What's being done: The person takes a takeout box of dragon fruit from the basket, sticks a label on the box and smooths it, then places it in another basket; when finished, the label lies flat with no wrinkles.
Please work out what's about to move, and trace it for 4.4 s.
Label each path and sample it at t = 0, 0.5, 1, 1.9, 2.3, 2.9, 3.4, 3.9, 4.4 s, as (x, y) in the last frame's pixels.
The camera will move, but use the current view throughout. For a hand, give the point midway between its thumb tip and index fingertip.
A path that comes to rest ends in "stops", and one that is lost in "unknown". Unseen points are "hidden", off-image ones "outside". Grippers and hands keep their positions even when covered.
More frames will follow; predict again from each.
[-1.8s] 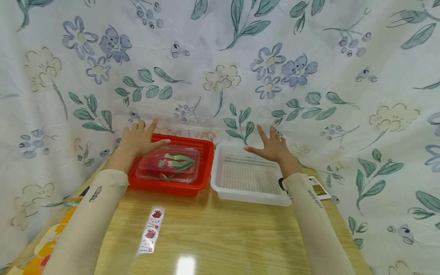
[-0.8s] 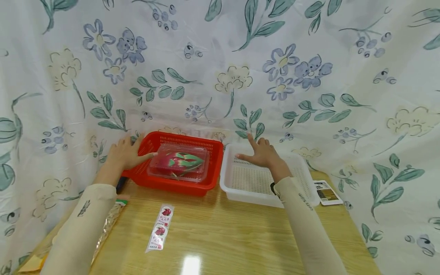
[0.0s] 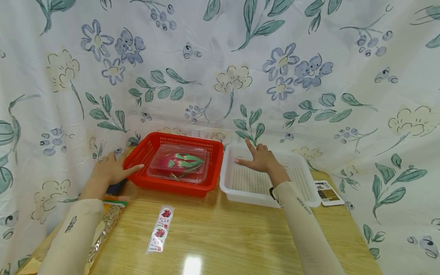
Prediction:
right hand: (236, 150) (235, 152) (229, 152) (214, 156) (206, 157) (198, 159) (196, 156) (194, 157) (197, 160)

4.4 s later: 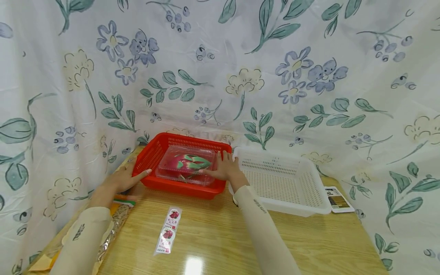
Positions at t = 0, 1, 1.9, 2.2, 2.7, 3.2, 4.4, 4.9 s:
clear takeout box of dragon fruit: (187, 164) (183, 163) (176, 161) (176, 160) (176, 159) (176, 159) (185, 151) (189, 151)
right hand: (206, 161) (197, 167) (191, 168) (190, 166) (191, 160) (192, 159) (201, 152) (206, 151)

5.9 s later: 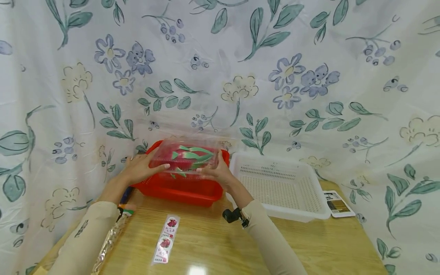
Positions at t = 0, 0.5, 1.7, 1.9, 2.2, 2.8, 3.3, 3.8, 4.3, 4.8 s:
clear takeout box of dragon fruit: (185, 158) (186, 157) (190, 161) (190, 161) (190, 162) (192, 164) (195, 166) (198, 167) (200, 169) (201, 173)
left hand: (159, 156) (160, 152) (164, 158) (163, 160) (164, 160) (164, 162) (167, 164) (170, 166) (171, 168) (172, 172)
right hand: (206, 158) (207, 158) (209, 161) (209, 163) (209, 162) (211, 164) (216, 167) (220, 169) (223, 172) (226, 177)

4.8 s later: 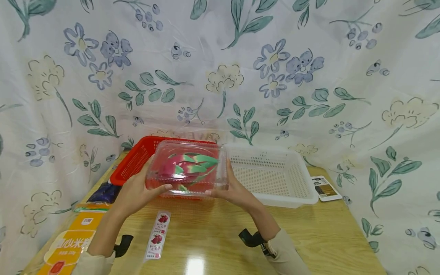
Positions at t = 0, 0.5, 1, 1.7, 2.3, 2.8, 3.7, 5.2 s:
clear takeout box of dragon fruit: (188, 168) (190, 173) (193, 178) (198, 183) (200, 191) (202, 198) (206, 209) (211, 221)
left hand: (157, 169) (159, 174) (162, 180) (164, 185) (168, 194) (168, 201) (174, 213) (178, 227)
right hand: (213, 171) (216, 175) (220, 180) (224, 187) (228, 193) (228, 201) (235, 211) (240, 223)

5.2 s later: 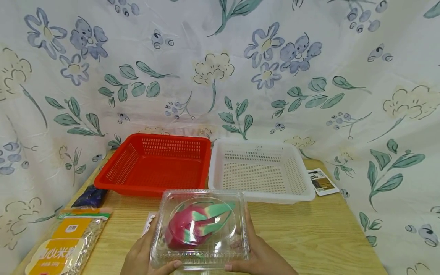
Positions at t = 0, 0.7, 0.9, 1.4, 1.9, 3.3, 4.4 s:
clear takeout box of dragon fruit: (201, 228) (202, 229) (202, 230) (203, 230) (203, 230) (206, 233) (208, 234)
left hand: (166, 235) (167, 235) (167, 236) (168, 234) (167, 236) (172, 235) (175, 237)

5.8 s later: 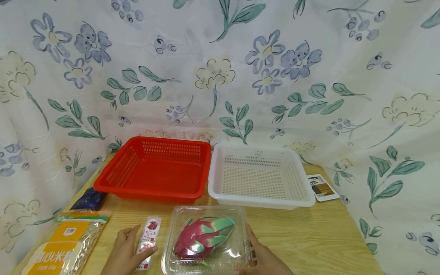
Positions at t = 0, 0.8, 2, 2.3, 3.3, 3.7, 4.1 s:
white dragon fruit label strip: (148, 241) (147, 242) (146, 242) (146, 242) (147, 232) (163, 227) (183, 232)
left hand: (144, 237) (139, 254) (138, 254) (139, 254) (147, 243) (164, 241) (185, 242)
right hand: (236, 243) (237, 243) (237, 244) (237, 244) (248, 235) (247, 230) (224, 237)

